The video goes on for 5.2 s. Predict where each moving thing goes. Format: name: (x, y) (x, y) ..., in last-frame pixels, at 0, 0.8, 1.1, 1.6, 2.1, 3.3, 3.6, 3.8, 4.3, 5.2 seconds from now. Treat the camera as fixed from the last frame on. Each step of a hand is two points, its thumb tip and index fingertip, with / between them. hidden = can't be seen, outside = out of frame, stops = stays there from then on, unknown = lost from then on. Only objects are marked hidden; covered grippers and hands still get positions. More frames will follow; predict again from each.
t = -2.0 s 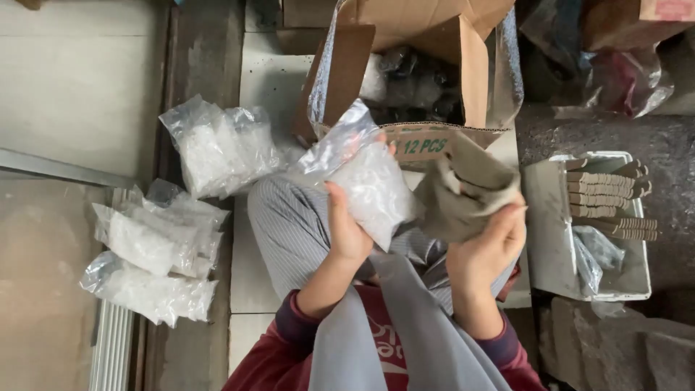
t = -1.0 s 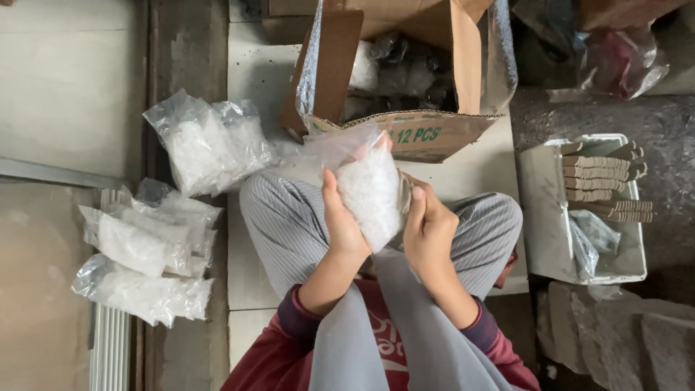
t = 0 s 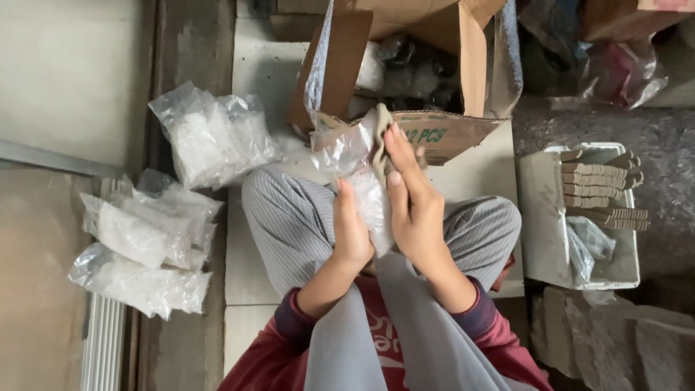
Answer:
clear plastic bag of white granules: (364, 190) (331, 166) (341, 149) (328, 180) (331, 170) (124, 274) (106, 287) stops
olive-beige cloth: (382, 147) (400, 199) (356, 214) (367, 200) (378, 219) (295, 237) (274, 241) (356, 198) (476, 114) (468, 85)
left hand: (345, 154)/(357, 144) (339, 175)/(337, 145) (312, 178)/(353, 165) (300, 204)/(333, 136) (308, 145)/(341, 127) (127, 282)/(77, 286) (194, 226)/(168, 216) (288, 158)/(289, 137) (396, 146)/(400, 138) (387, 125)/(401, 127)
right hand: (398, 171)/(387, 133) (366, 234)/(385, 225) (355, 237)/(345, 193) (379, 185)/(371, 147) (383, 200)/(377, 202) (185, 280)/(172, 254) (277, 216)/(276, 224) (371, 175)/(355, 172) (456, 109)/(454, 104) (393, 89)/(386, 97)

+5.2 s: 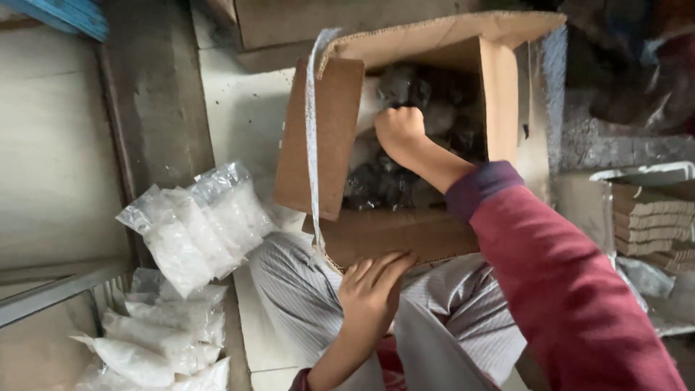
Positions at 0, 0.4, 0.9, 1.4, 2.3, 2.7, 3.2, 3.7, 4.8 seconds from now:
olive-beige cloth: (499, 212) (494, 197) (511, 306) (416, 363) outside outside outside outside outside
clear plastic bag of white granules: (369, 109) (432, 177) (409, 358) (431, 364) outside outside outside outside outside
left hand: (396, 262)/(414, 258) (417, 279)/(419, 252) (380, 347)/(404, 287) (395, 340)/(400, 293) outside/(429, 380) outside/(441, 366) outside/(433, 365) (404, 380)/(428, 347) outside
right hand: (397, 131)/(389, 138) (466, 188)/(465, 187) (473, 379)/(482, 355) outside/(396, 373) outside (445, 386)/(433, 370) outside/(425, 378) outside (462, 368)/(455, 351)

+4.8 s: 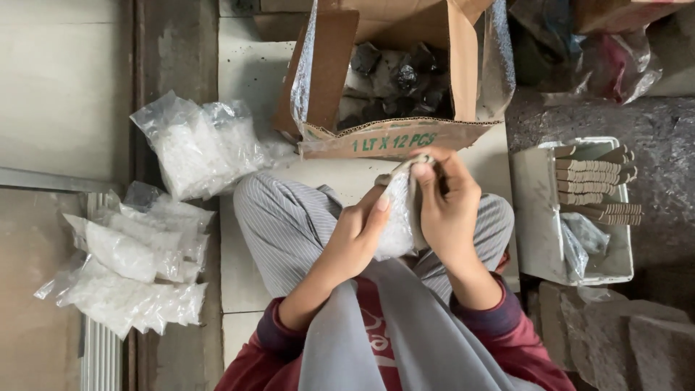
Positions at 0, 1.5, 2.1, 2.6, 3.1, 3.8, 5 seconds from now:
olive-beige cloth: (418, 190) (434, 212) (438, 203) (419, 219) (458, 220) (409, 239) (418, 255)
clear plastic bag of white granules: (395, 219) (393, 220) (396, 235) (403, 240) (388, 219) (358, 213) (366, 220)
left hand: (383, 196)/(399, 211) (388, 197)/(389, 196) (377, 194)/(375, 199) (402, 211)/(395, 214) (405, 259)/(392, 255) (393, 260)/(398, 262) (405, 275)/(401, 284)
right hand: (416, 160)/(412, 151) (405, 199)/(402, 208) (444, 206)/(443, 172) (409, 223)/(408, 216) (506, 209)/(491, 209) (406, 257)/(410, 253) (410, 289)/(416, 285)

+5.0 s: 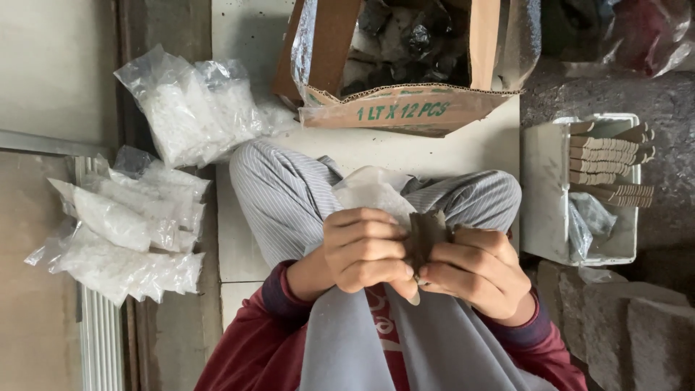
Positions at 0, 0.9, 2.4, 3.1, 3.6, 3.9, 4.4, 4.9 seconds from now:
olive-beige cloth: (429, 237) hidden (455, 254) (443, 247) (444, 250) (442, 253) (441, 253) (446, 249)
clear plastic bag of white granules: (375, 198) (385, 207) (398, 249) (397, 258) (398, 264) (397, 267) stops
left hand: (416, 259)/(409, 267) (398, 274)/(391, 265) (423, 211)/(409, 213) (424, 218)/(411, 217) (429, 224)/(416, 223) stops
right hand: (419, 272)/(425, 268) (432, 244)/(438, 248) (417, 240)/(421, 244) (415, 244)/(422, 247) (419, 244)/(427, 245) (420, 246)/(427, 246) (416, 245)/(423, 248) (417, 255)/(422, 254)

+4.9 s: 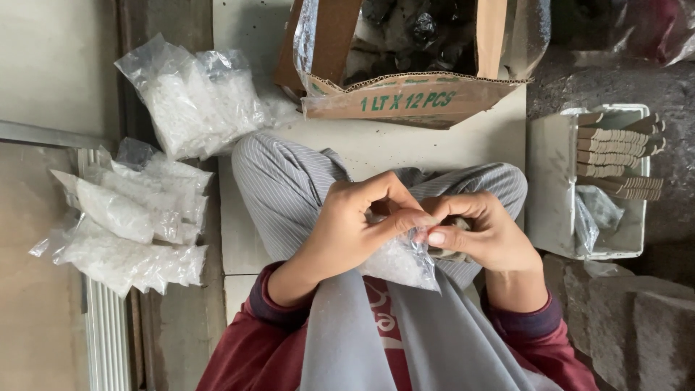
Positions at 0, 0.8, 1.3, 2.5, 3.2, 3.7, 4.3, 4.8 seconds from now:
olive-beige cloth: (451, 239) (454, 228) (441, 217) (428, 209) (404, 216) (400, 229) (408, 226) (410, 223)
clear plastic bag of white granules: (400, 260) (405, 223) (398, 202) (386, 185) (394, 162) (387, 164) (397, 169) (400, 181)
left hand: (435, 216)/(422, 215) (431, 192)/(417, 171) (409, 194)/(404, 206) (389, 172)/(388, 199) (396, 181)/(394, 206) (389, 182)/(389, 207) (402, 191)/(397, 214) (385, 175)/(383, 205)
right hand: (421, 246)/(426, 245) (425, 218)/(430, 217) (418, 199)/(421, 205) (439, 227)/(455, 210) (426, 186)/(418, 179) (406, 199)/(404, 196) (420, 188)/(416, 190) (416, 231)/(393, 227)

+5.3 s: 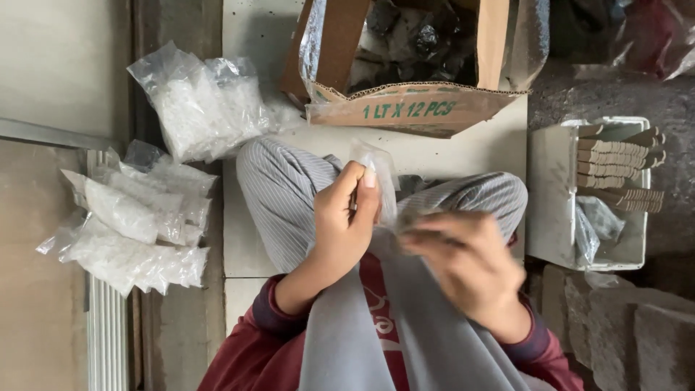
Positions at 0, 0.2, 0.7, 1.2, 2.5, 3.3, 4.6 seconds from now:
olive-beige cloth: (410, 228) (393, 213) (408, 200) (387, 171) (402, 179) (477, 157) (442, 155)
clear plastic bag of white granules: (378, 187) (377, 175) (394, 168) (374, 193) (371, 224) (382, 182) (387, 195)
left hand: (369, 174)/(373, 206) (358, 177)/(361, 209) (352, 191)/(351, 217) (365, 221)/(357, 236) (390, 199)/(393, 162) (370, 167)/(375, 158) (394, 181)/(396, 180)
right hand: (421, 239)/(405, 240) (402, 215)/(388, 212) (394, 221)/(374, 180) (391, 143)/(356, 151) (391, 191)/(391, 161) (459, 162)/(476, 152) (462, 147)/(449, 149)

